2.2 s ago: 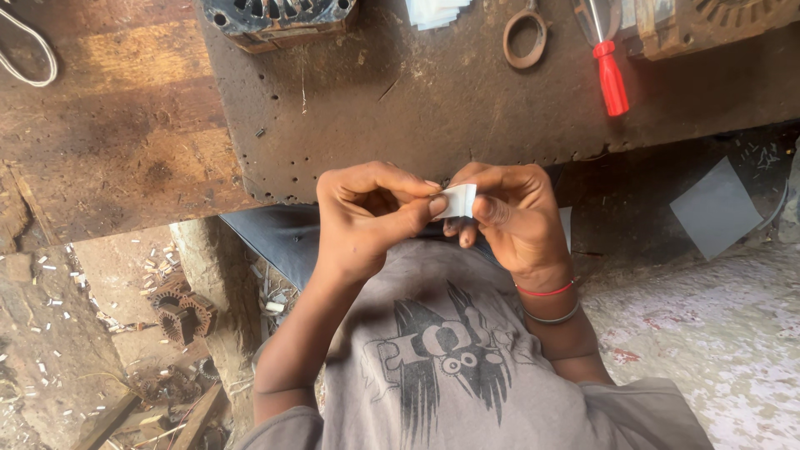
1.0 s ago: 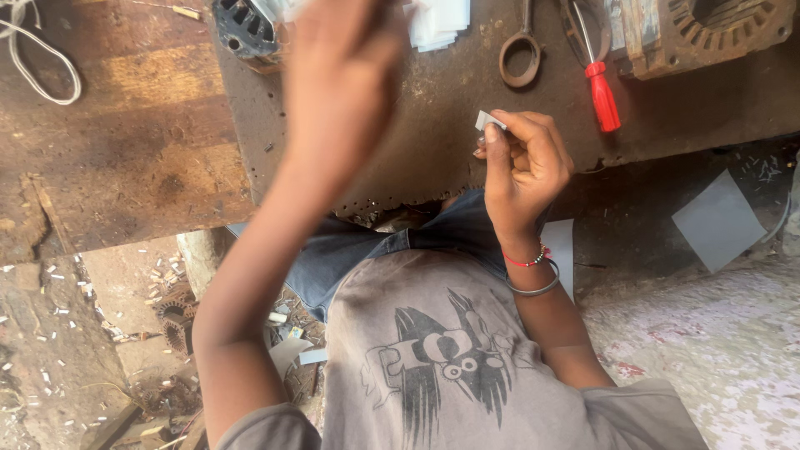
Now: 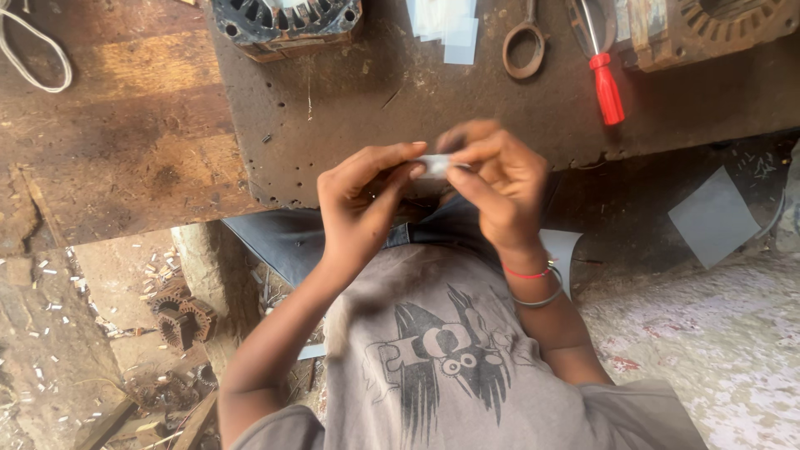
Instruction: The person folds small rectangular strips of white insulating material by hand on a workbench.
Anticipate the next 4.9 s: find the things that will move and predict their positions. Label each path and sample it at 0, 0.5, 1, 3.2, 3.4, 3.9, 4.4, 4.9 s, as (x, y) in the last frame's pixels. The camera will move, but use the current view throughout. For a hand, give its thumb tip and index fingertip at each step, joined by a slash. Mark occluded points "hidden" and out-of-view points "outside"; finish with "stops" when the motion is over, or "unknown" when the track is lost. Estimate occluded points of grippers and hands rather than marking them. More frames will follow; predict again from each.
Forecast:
small folded white strip: (452, 165) (453, 163) (462, 166) (489, 104) (485, 106) (486, 108) (503, 108) (520, 105)
white insulating strip: (432, 166) (439, 169) (448, 175) hidden hidden hidden hidden hidden
left hand: (415, 169)/(417, 145) (425, 171)/(427, 150) (430, 179)/(434, 160) (362, 27)/outside (295, 6)/outside unknown
right hand: (459, 171)/(465, 162) (453, 166)/(452, 152) (461, 172)/(465, 149) (498, 106)/(500, 99) (492, 111)/(495, 102) (495, 111)/(498, 104) (511, 107)/(515, 95) (526, 113)/(532, 102)

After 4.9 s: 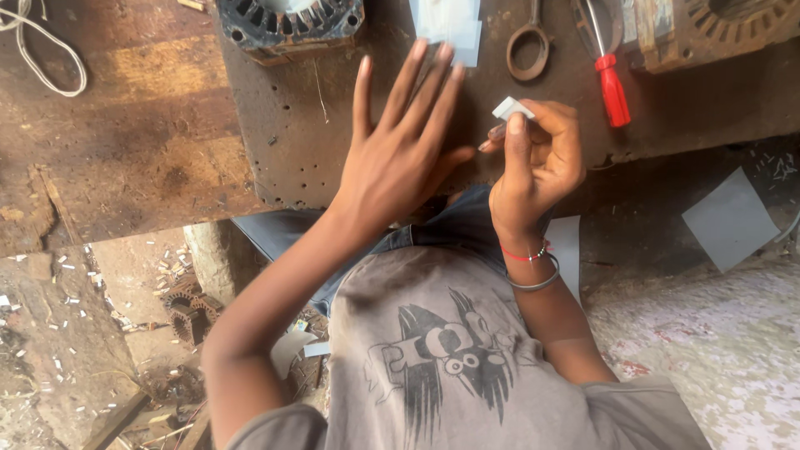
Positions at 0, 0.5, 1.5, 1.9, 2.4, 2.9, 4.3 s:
small folded white strip: (511, 110) (519, 116) (593, 156) (510, 154) (435, 177) (435, 155) (442, 180)
white insulating strip: hidden (435, 164) (419, 161) (406, 152) (429, 159) (423, 160) (432, 180)
left hand: (466, 155)/(450, 74) (428, 206)/(434, 174) (404, 170)/(402, 153) (396, 162)/(390, 142) (408, 161)/(409, 143) (411, 168)/(408, 143) (416, 182)/(413, 169)
right hand: (518, 118)/(523, 108) (526, 121)/(531, 113) (605, 142)/(575, 151) (520, 159)/(524, 158) (457, 186)/(459, 175) (435, 161)/(438, 142) (451, 176)/(440, 173)

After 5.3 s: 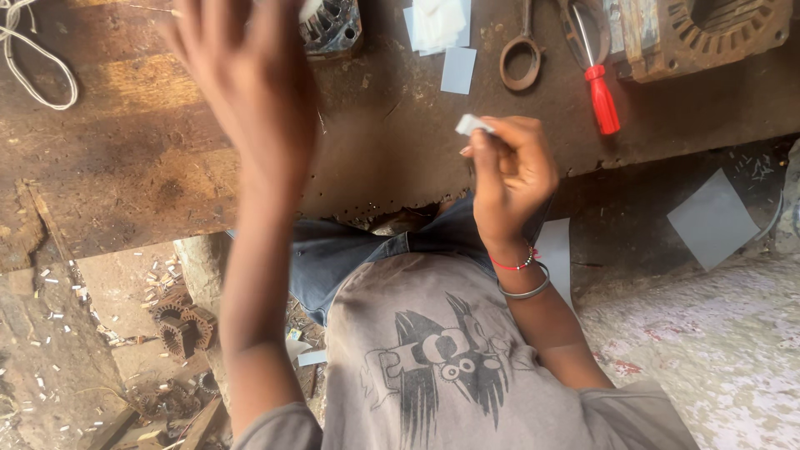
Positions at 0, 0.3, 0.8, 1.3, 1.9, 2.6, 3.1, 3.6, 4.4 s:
small folded white strip: (472, 125) (504, 123) (456, 179) (451, 188) (453, 196) (456, 201) (446, 180) (479, 125) (501, 128)
white insulating strip: (458, 70) (465, 66) (435, 194) (437, 195) (437, 202) (442, 204) (434, 183) hidden hidden
left hand: outside (463, 130)/(467, 78) (402, 210)/(418, 192) (425, 197)/(427, 177) (420, 206)/(424, 178) (421, 207)/(419, 189) (416, 192)/(414, 164) (265, 1)/outside (434, 211)/(433, 183)
right hand: (481, 134)/(485, 125) (510, 132)/(519, 122) (475, 181)/(479, 175) (453, 191)/(455, 176) (455, 194)/(455, 190) (472, 193)/(450, 192) (443, 190)/(442, 176) (488, 129)/(492, 120) (509, 134)/(516, 125)

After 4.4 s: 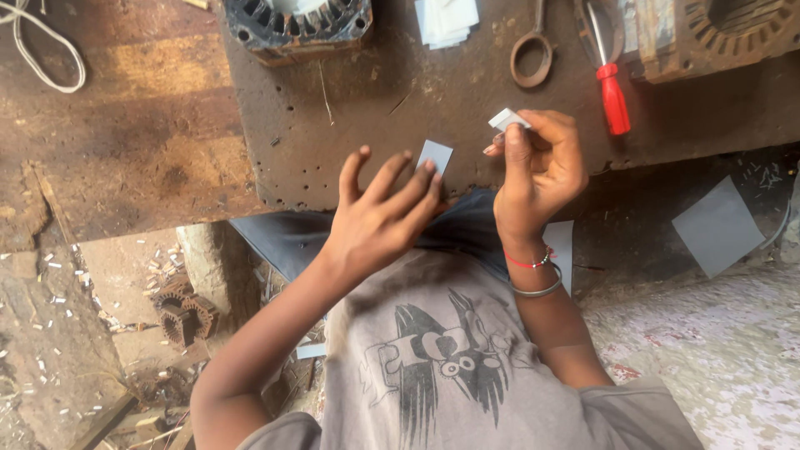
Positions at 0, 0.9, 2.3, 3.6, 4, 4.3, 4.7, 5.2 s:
small folded white strip: (506, 120) (455, 170) (461, 197) (480, 112) (479, 116) (485, 120) (489, 118) (482, 129)
white insulating strip: (434, 160) (444, 179) (449, 202) (380, 82) hidden hidden hidden hidden
white insulating strip: hidden hidden hidden hidden hidden hidden (452, 77) (429, 193)
left hand: (436, 204)/(436, 175) (429, 184)/(430, 165) (434, 210)/(440, 183) (356, 97)/(359, 88) unknown
right hand: (515, 126)/(522, 117) (457, 176)/(465, 156) (466, 191)/(471, 189) (486, 121)/(486, 112) (488, 124)/(491, 114) (492, 125)/(495, 115) (496, 126)/(500, 116) (486, 136)/(489, 130)

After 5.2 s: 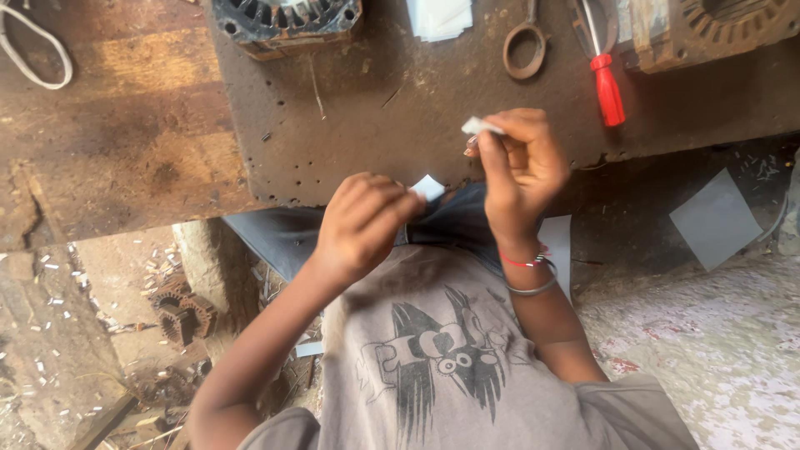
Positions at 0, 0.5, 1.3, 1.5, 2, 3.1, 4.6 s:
small folded white strip: (479, 126) (452, 182) (455, 201) (458, 206) (459, 202) (495, 113) (450, 173)
white insulating strip: (426, 190) (441, 187) (443, 205) (445, 211) (445, 203) hidden hidden
left hand: (413, 203)/(417, 191) (422, 197)/(427, 173) (427, 212)/(434, 181) (429, 220)/(434, 198) (425, 207)/(425, 189) (354, 41)/(373, 14) (424, 189)/(424, 167)
right hand: (483, 133)/(486, 127) (448, 190)/(451, 172) (461, 201)/(468, 194) (459, 204)/(466, 199) (472, 195)/(450, 193) (503, 121)/(508, 113) (453, 182)/(457, 160)

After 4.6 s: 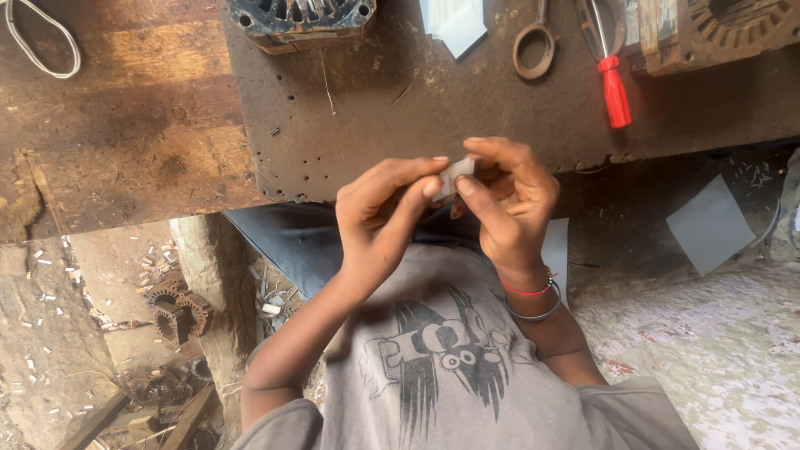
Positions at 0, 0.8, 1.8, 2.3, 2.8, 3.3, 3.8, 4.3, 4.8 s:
small folded white strip: (462, 169) (476, 180) (468, 193) (477, 125) (504, 106) (510, 111) (447, 178) (458, 183) (459, 187)
white insulating strip: (449, 180) (461, 192) (458, 197) (438, 131) hidden hidden hidden hidden hidden
white insulating strip: hidden hidden hidden hidden hidden (456, 109) (433, 183) (448, 188) (448, 193)
left hand: (435, 185)/(437, 162) (441, 193)/(450, 174) (439, 201)/(440, 182) (403, 141)/(408, 122) (302, 7)/outside (460, 184)/(454, 125) (417, 181)/(419, 168) (435, 194)/(436, 169) (435, 196)/(438, 174)
right hand: (465, 178)/(470, 156) (475, 186)/(478, 160) (475, 195)/(464, 194) (491, 132)/(493, 122) (509, 112)/(515, 104) (516, 118)/(521, 108) (454, 189)/(459, 181) (464, 183)/(464, 173) (461, 186)/(460, 173)

